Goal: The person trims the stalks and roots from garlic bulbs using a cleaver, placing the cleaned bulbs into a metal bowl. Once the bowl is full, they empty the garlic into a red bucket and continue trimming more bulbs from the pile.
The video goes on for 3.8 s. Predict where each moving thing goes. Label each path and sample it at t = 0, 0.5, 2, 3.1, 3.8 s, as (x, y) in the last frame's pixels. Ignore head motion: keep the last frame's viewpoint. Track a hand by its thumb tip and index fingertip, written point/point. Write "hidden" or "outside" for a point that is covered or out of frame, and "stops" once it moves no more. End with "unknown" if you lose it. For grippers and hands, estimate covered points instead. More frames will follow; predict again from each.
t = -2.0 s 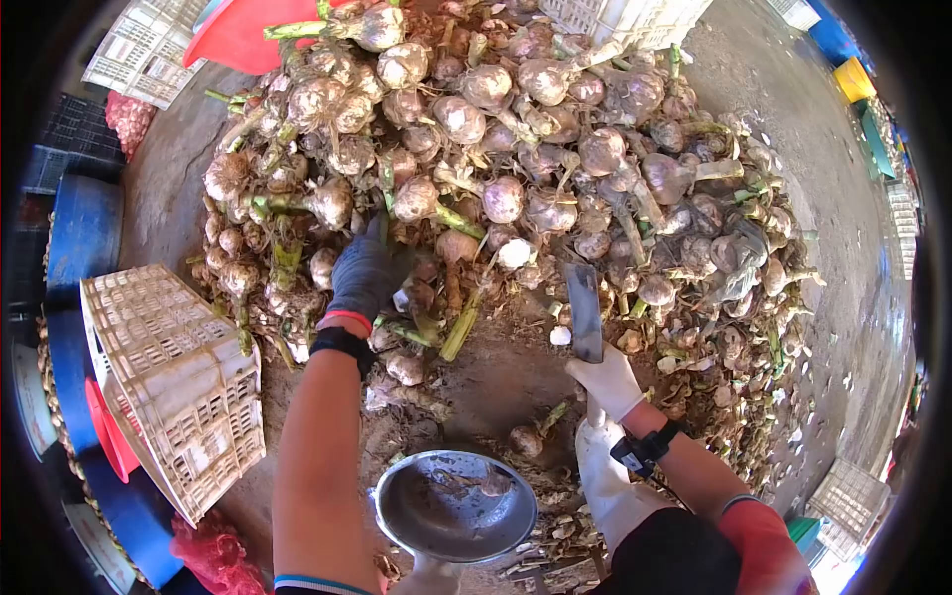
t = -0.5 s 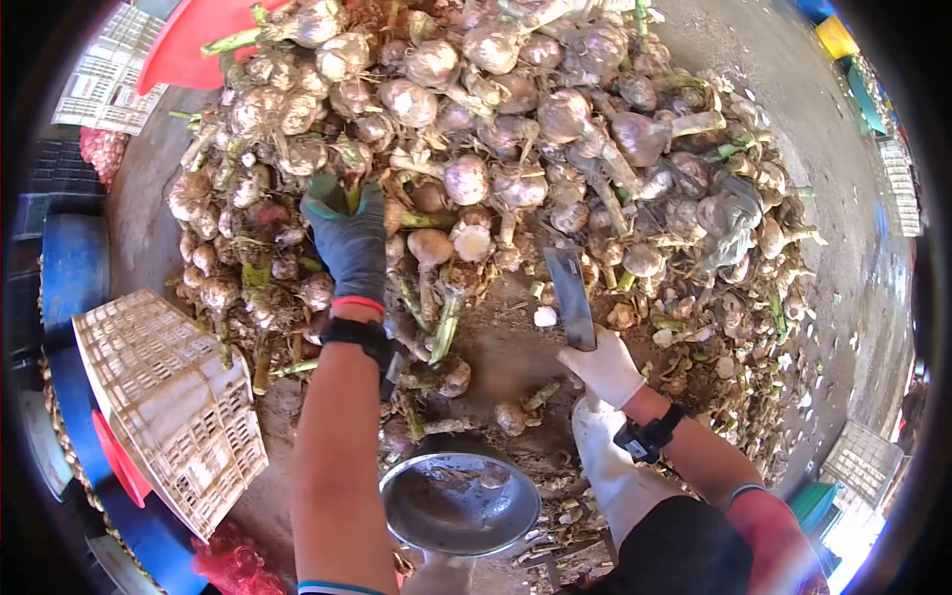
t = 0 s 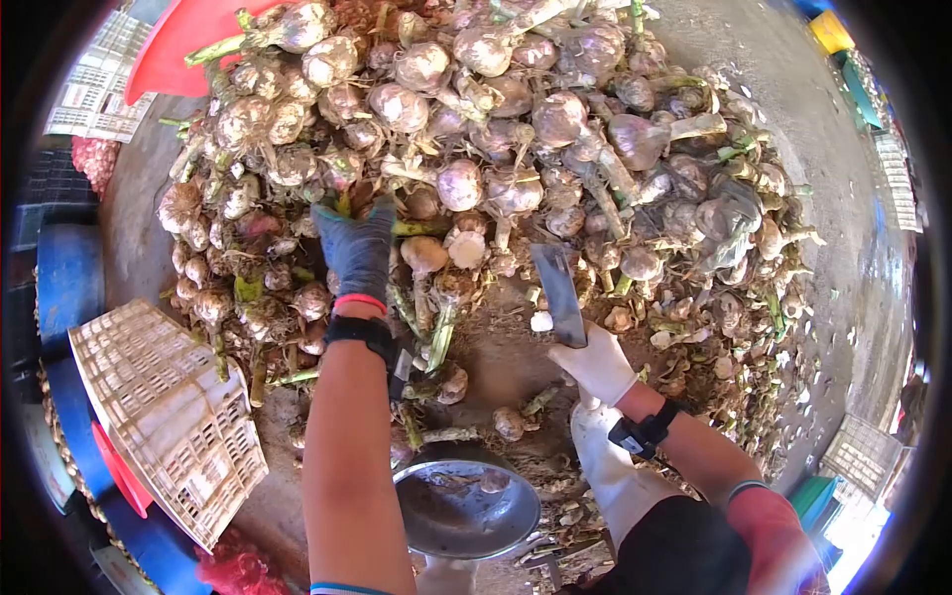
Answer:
steel cleaver: (559, 295) (563, 299) (436, 334) (506, 380) (499, 420)
pale round garlic bulb: hidden hidden hidden (430, 455) (481, 458)
left hand: (390, 197)/(338, 189) (361, 335)/(357, 326) (409, 369)/(398, 329) (452, 450)/(428, 431) (518, 478)/(478, 434)
right hand: (552, 347)/(556, 339) (556, 352)/(560, 349) (446, 384)/(451, 370) (532, 416)/(547, 408) (523, 460)/(534, 448)

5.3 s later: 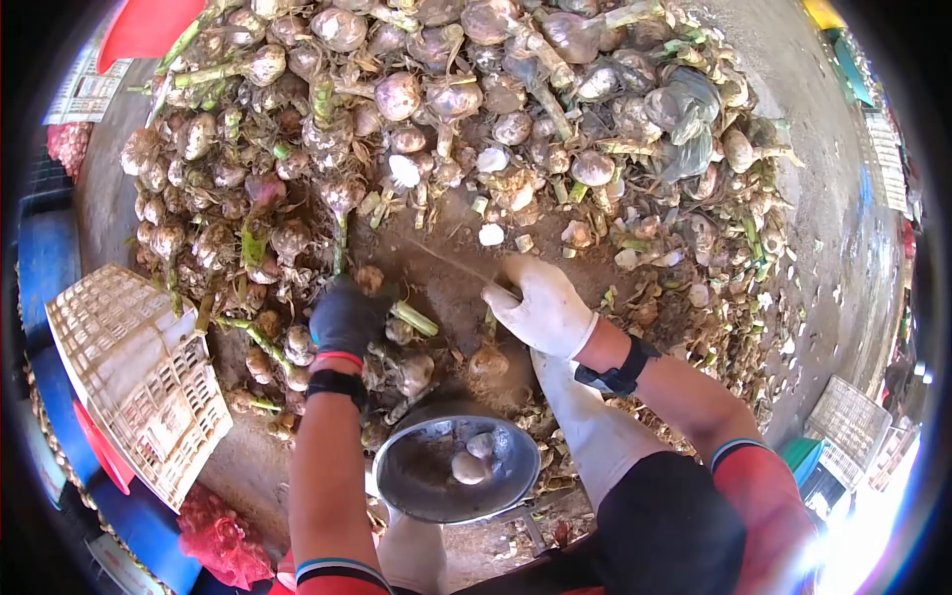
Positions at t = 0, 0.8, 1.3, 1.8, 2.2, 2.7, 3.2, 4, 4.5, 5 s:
steel cleaver: (458, 266) (411, 367) (413, 357) (415, 346) (447, 335) (444, 314) (415, 362) (449, 268) (535, 222) (452, 348)
green-stalked garlic bulb: (367, 286) (404, 336) (445, 422) (360, 325) (386, 404) (446, 437) stops
muddy garlic bulb: (412, 370) (412, 370) (412, 370) (412, 370) (415, 371) (418, 372) (416, 379) (478, 338) (496, 359) (452, 333)
left hand: (393, 289)/(347, 290) (425, 378)/(384, 325) (481, 416)/(447, 369) (319, 337)/(340, 289) (419, 418)/(398, 362) (440, 386)/(400, 371) (434, 390)/(414, 359) (489, 380)/(466, 319) (501, 386)/(487, 345) (474, 390)/(447, 336)
right hand: (491, 292)/(506, 290) (476, 367)/(482, 345) (503, 302)/(522, 299) (465, 357)/(486, 353) (486, 355)/(503, 346) (476, 337)/(497, 331) (471, 353)/(485, 339) (469, 318)/(465, 316) (531, 263)/(536, 287) (514, 360)/(524, 340)

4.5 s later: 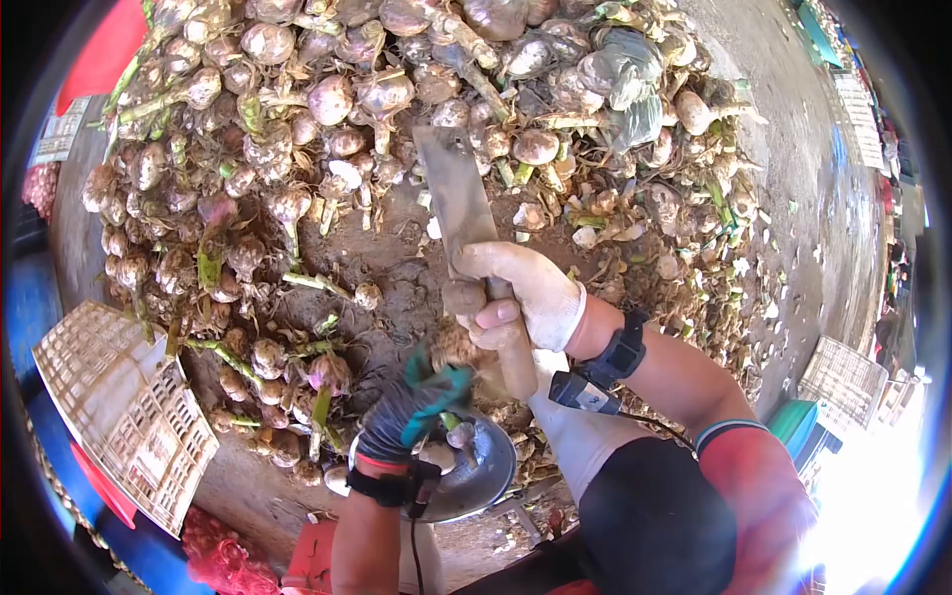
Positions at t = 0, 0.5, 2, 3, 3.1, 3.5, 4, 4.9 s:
steel cleaver: (461, 208) (397, 348) (430, 289) (370, 402) (380, 396) (436, 280) (368, 416) hidden
muddy garlic bulb: (451, 354) (399, 333) (467, 486) (453, 474) stops
purple garlic bulb: (329, 373) (329, 373) (329, 373) (368, 364) (367, 364) (403, 436) (310, 332) (464, 436)
left hand: (456, 381)/(442, 340) (427, 388)/(397, 336) (441, 484)/(413, 447) (395, 415)/(373, 383) (393, 412)/(378, 384) (381, 422)/(368, 399) (322, 371)/(278, 318) (430, 377)/(399, 347)
right hand: (462, 252)/(470, 276) (461, 354)/(470, 332) (423, 296)/(443, 291) (434, 390)/(438, 364) (435, 385)/(447, 362) (458, 291)/(470, 291) (429, 408)/(439, 388) (445, 303)/(457, 299)

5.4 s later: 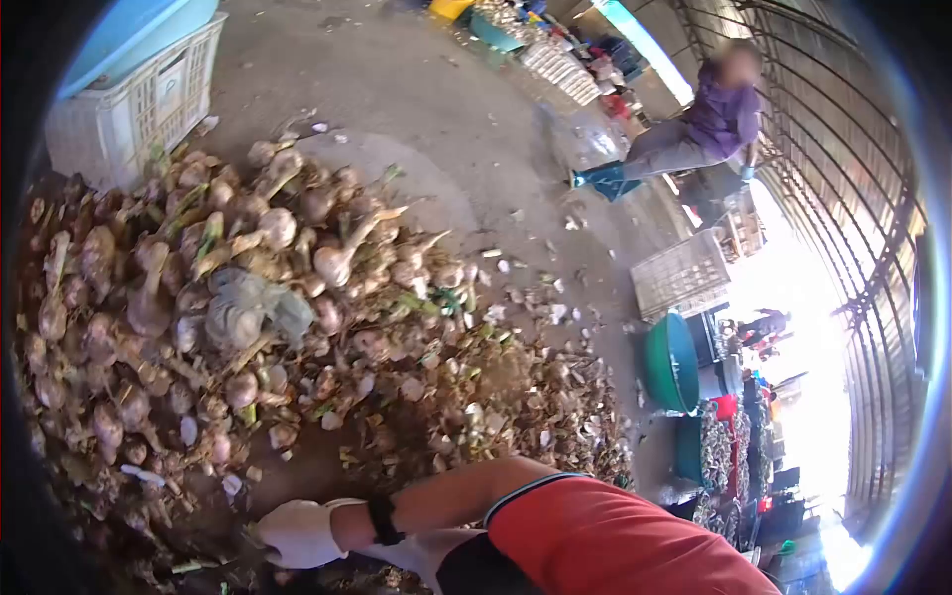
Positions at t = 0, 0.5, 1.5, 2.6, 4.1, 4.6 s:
steel cleaver: hidden (237, 589) outside (220, 539) (227, 529) (224, 592)
brown garlic bulb: hidden (226, 585) (246, 589) outside hidden hidden
brown garlic bulb: hidden hidden hidden hidden outside (191, 586)
left hand: (379, 460)/(354, 425) (259, 593)/(241, 578) outside/(246, 594) outside/(166, 590) outside outside/(166, 576)
right hand: (278, 553)/(284, 542) (266, 571)/(262, 555) (285, 592)/(273, 574) (220, 546)/(234, 535) (251, 531)/(262, 522) (251, 586)/(256, 573)

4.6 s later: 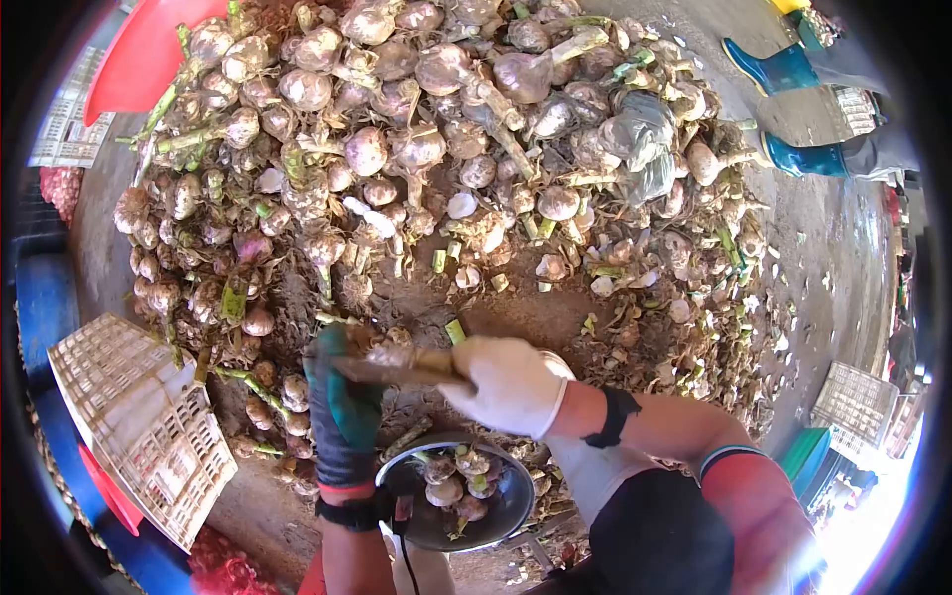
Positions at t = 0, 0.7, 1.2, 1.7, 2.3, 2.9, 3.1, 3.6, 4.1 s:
steel cleaver: (399, 372) (467, 312) (412, 345) (427, 397) (411, 433) (470, 289) (472, 278) (491, 256) (493, 282)
long-stalked garlic bulb: (324, 247) (320, 247) (390, 317) (401, 382) (330, 336) (461, 499) hidden hidden hidden
left hand: (325, 351)/(325, 319) (334, 262)/(299, 242) (412, 351)/(381, 290) (440, 418)/(411, 383) (317, 342)/(312, 317) (441, 457)/(434, 413) (371, 318)/(362, 293) (415, 299)/(423, 269) (316, 336)/(316, 321)
right hand: (443, 382)/(460, 373) (471, 322)/(487, 330) (462, 351)/(471, 339) (470, 382)/(468, 363) (458, 431)/(472, 416) (489, 314)/(497, 322) (493, 306)/(505, 312) (507, 283)/(520, 291) (507, 309)/(519, 316)

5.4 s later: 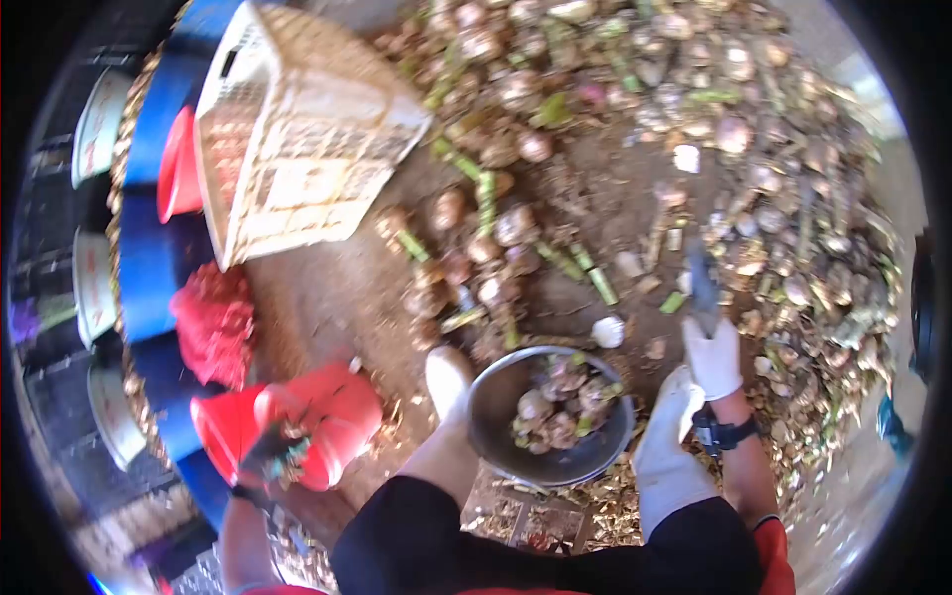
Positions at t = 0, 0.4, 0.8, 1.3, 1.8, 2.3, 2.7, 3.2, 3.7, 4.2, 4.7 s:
steel cleaver: (701, 283) (694, 292) (705, 283) (722, 299) (689, 288) (675, 314) (682, 313) (736, 281) (733, 272) (683, 307) (692, 318)
red plastic bucket: (320, 424) (325, 377) (471, 333) stops
small garlic bulb: hidden hidden (507, 269) (684, 252) (707, 286) (677, 280) (677, 291) hidden hidden hidden hidden
small dry-stalked garlic bulb: (671, 195) (671, 195) (671, 195) (671, 195) (671, 195) (671, 195) (671, 195) (671, 195) (688, 221) (695, 283) (712, 242)
left hand: (298, 440)/(306, 427) (301, 361)/(299, 359) (500, 247)/(517, 247) (681, 242)/(680, 228) (719, 307)/(713, 267) (672, 328)/(670, 265) (666, 338)/(680, 290) (647, 426)/(669, 374) (687, 242)/(688, 211) (693, 326)/(684, 280) (706, 267)/(699, 220)
right hand: (689, 327)/(692, 317) (695, 321)/(694, 332) (705, 315)/(706, 327) (737, 323)/(738, 333) (707, 321)/(709, 327) (701, 344)/(716, 334) (709, 343)/(723, 330) (738, 305)/(736, 320) (742, 300)/(745, 313) (711, 334)/(717, 327) (709, 351)/(715, 357)

